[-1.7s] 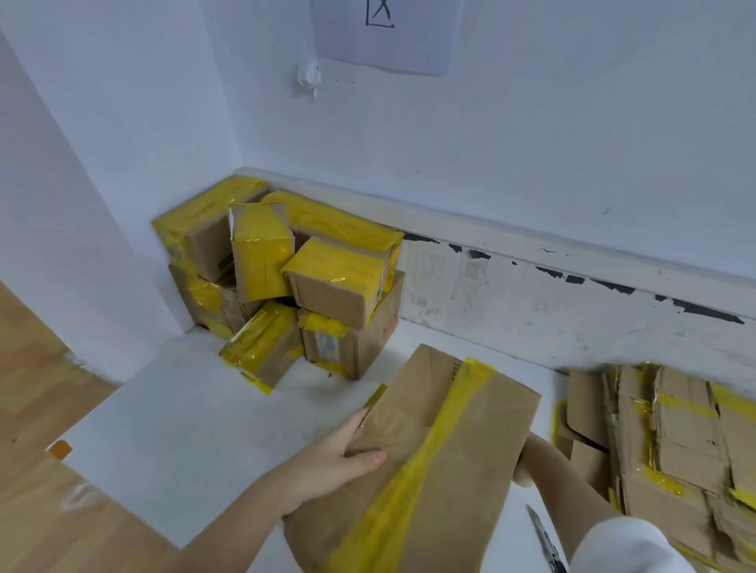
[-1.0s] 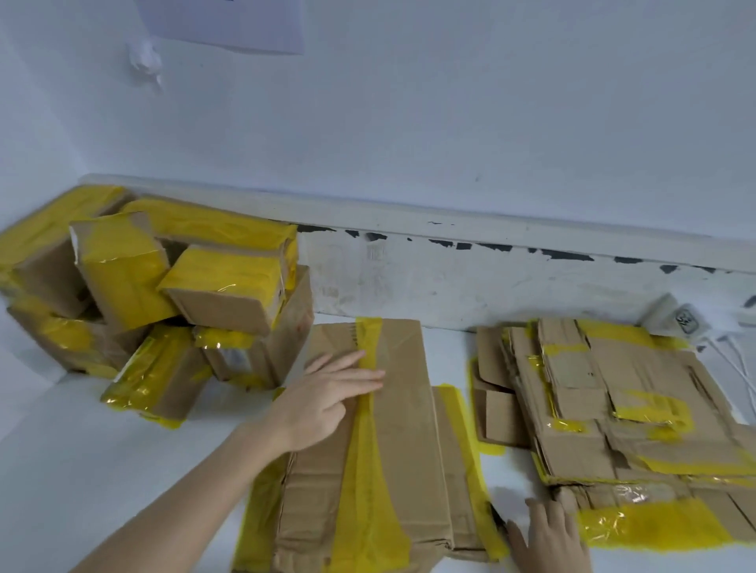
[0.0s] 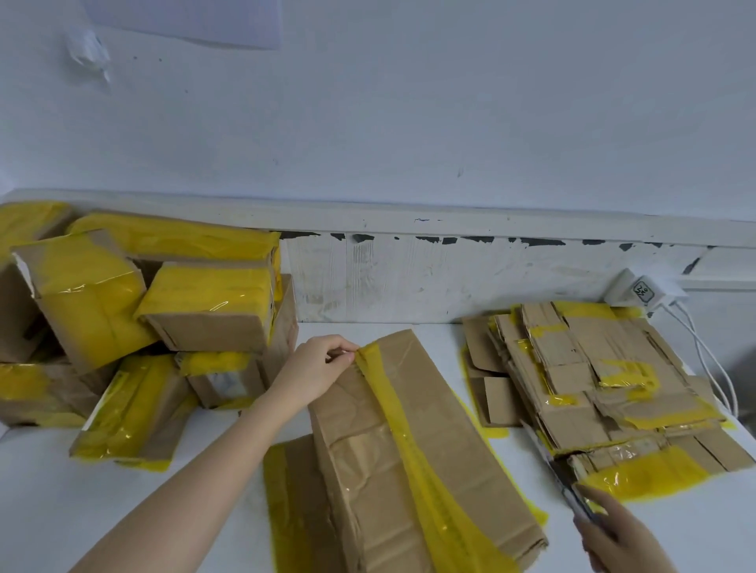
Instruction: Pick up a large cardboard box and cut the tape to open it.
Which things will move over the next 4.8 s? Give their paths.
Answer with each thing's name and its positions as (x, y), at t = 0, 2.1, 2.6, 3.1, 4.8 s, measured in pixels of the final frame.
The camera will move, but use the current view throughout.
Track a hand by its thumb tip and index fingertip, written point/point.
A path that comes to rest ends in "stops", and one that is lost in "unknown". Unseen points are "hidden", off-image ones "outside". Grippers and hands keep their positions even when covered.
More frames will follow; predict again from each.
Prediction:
large cardboard box with yellow tape: (408, 467) hidden hidden hidden (398, 446)
black and silver utility knife: (569, 487) hidden hidden hidden (674, 501)

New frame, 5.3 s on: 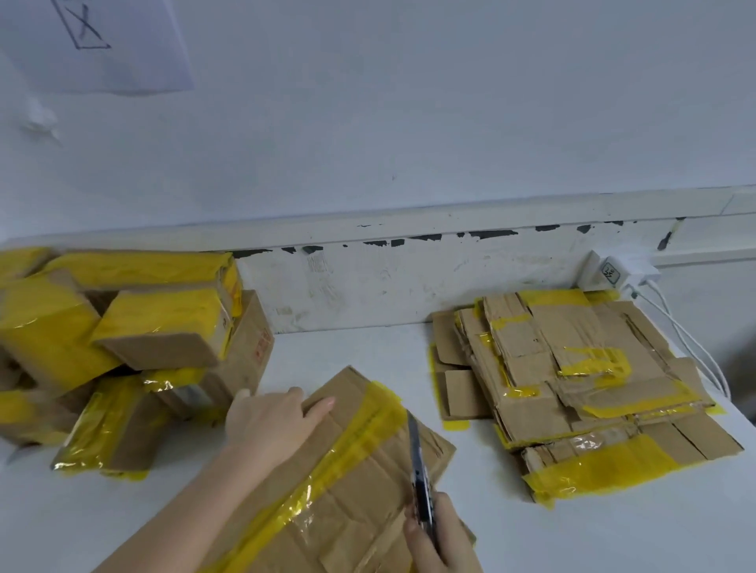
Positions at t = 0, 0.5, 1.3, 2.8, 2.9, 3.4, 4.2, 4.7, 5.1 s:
large cardboard box with yellow tape: (337, 484) (356, 456) (364, 438) (311, 468) (311, 473) (324, 461) (319, 460) (329, 448) (348, 434)
black and silver utility knife: (422, 490) (346, 341) (532, 462) (478, 471) (468, 464) (431, 506) stops
left hand: (332, 391)/(301, 389) (287, 412)/(275, 383) (387, 443)/(386, 397) (254, 497)/(260, 433) (251, 506)/(254, 433) (284, 494)/(282, 413) (295, 482)/(282, 416) (320, 417)/(292, 405) (347, 433)/(290, 390)
right hand: (399, 520)/(398, 505) (362, 350)/(366, 353) (498, 458)/(482, 421) (490, 486)/(478, 448) (486, 474)/(469, 438) (436, 378)/(429, 373) (326, 440)/(326, 371) (333, 403)/(320, 363) (372, 355)/(334, 332)

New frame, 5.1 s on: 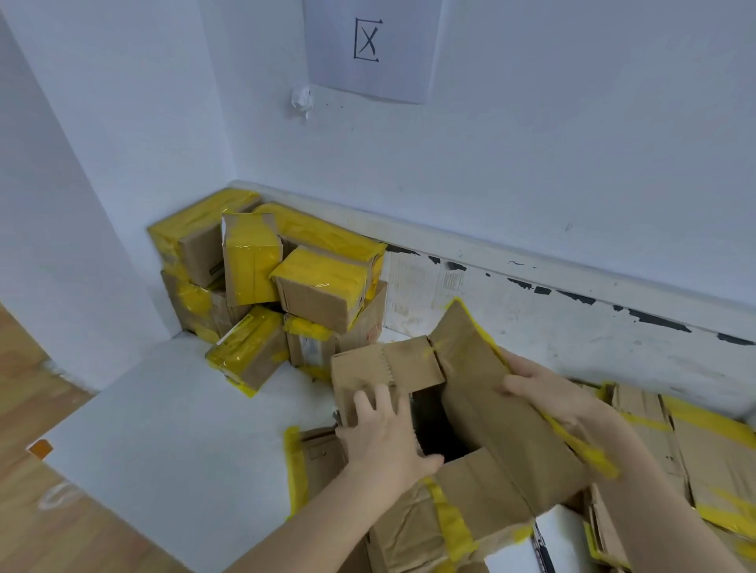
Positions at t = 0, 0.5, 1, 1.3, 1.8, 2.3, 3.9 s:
large cardboard box with yellow tape: (443, 449) (420, 457) (396, 468) (404, 460) (420, 460) (420, 432) (674, 514)
left hand: (442, 447)/(401, 384) (353, 406)/(356, 352) (360, 391)/(353, 322) (364, 377)/(365, 328) (306, 341)/(312, 338) (272, 282)/(290, 282) (607, 428)/(579, 390)
right hand: (494, 388)/(463, 351) (505, 397)/(477, 365) (439, 462)/(441, 456) (475, 548)/(503, 495) (517, 552)/(568, 473) (562, 447)/(593, 436) outside

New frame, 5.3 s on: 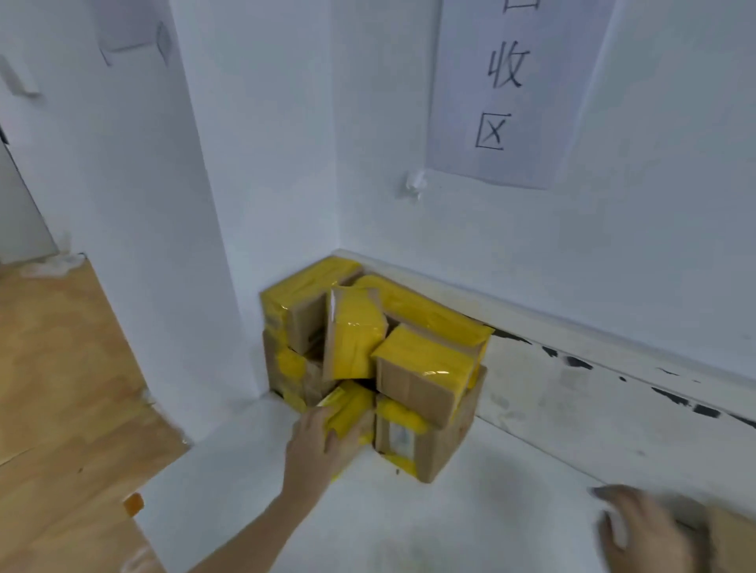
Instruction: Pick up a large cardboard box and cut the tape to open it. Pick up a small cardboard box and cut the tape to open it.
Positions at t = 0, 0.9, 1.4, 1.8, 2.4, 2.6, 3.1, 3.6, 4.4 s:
small yellow-taped box with white label: (345, 423) (336, 457) (354, 542) (352, 562) outside outside outside outside outside
small yellow-taped brown box: hidden (357, 408) (357, 408) (356, 429) stops
left hand: (338, 424)/(335, 413) (320, 442)/(321, 441) (349, 459)/(339, 475) (355, 441)/(344, 462) outside outside outside outside (472, 572)/(465, 566)
right hand: (571, 508)/(558, 484) (324, 468)/(361, 449) (352, 547)/(385, 511) (356, 566)/(397, 522) outside outside outside outside outside

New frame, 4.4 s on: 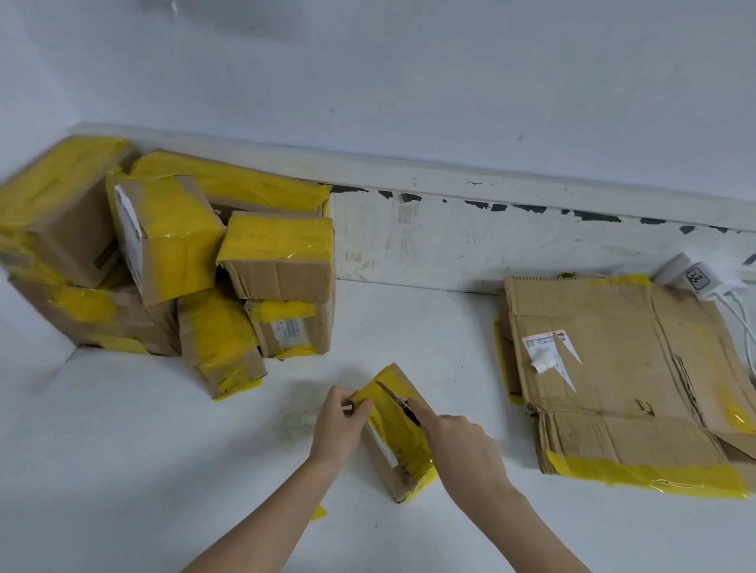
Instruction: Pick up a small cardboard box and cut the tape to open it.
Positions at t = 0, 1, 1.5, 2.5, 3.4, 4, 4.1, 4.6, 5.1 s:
black and silver utility knife: (408, 409) (449, 480) (457, 487) (475, 472) (512, 538) (512, 494) (517, 495) (514, 455) (490, 442)
small yellow-taped box with white label: (397, 431) (404, 434) (409, 446) (398, 453) (397, 450) (439, 438) (439, 435) (427, 436) (428, 434)
left hand: (367, 398)/(360, 397) (365, 399)/(354, 386) (410, 395)/(412, 387) (399, 411)/(385, 424) (397, 403)/(386, 410) (405, 435)/(441, 403) (412, 449)/(441, 406) (423, 408)/(418, 400) (420, 404)/(421, 400)
right hand: (449, 431)/(405, 379) (481, 497)/(438, 445) outside/(490, 453) (477, 481)/(456, 462) (510, 546)/(486, 522) (516, 511)/(494, 517) (519, 514)/(498, 517) (508, 462)/(492, 433) (494, 448)/(474, 419)

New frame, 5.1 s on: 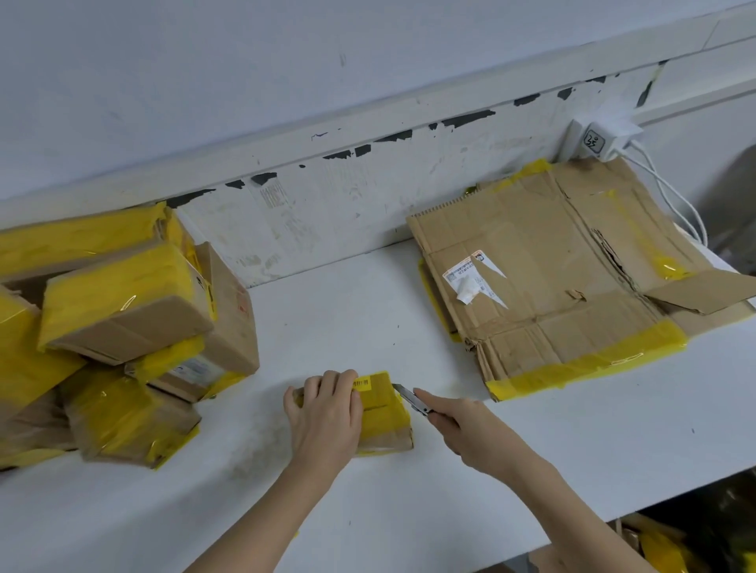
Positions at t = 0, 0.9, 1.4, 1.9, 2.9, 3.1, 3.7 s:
black and silver utility knife: (418, 404) (451, 423) (419, 408) (448, 491) stops
small yellow-taped box with white label: (369, 415) (360, 449) (374, 457) (369, 460) (379, 457) (380, 455) (363, 463)
left hand: (349, 390)/(354, 383) (338, 404)/(317, 384) (340, 427)/(319, 414) (348, 425)/(350, 443) (355, 419)/(317, 395) (371, 440)/(319, 395) (327, 485)/(329, 469)
right hand: (431, 404)/(409, 381) (461, 429)/(465, 437) (420, 407)/(430, 396) (381, 483)/(392, 394) (405, 420)/(403, 373) (409, 424)/(409, 372) (388, 416)/(398, 405)

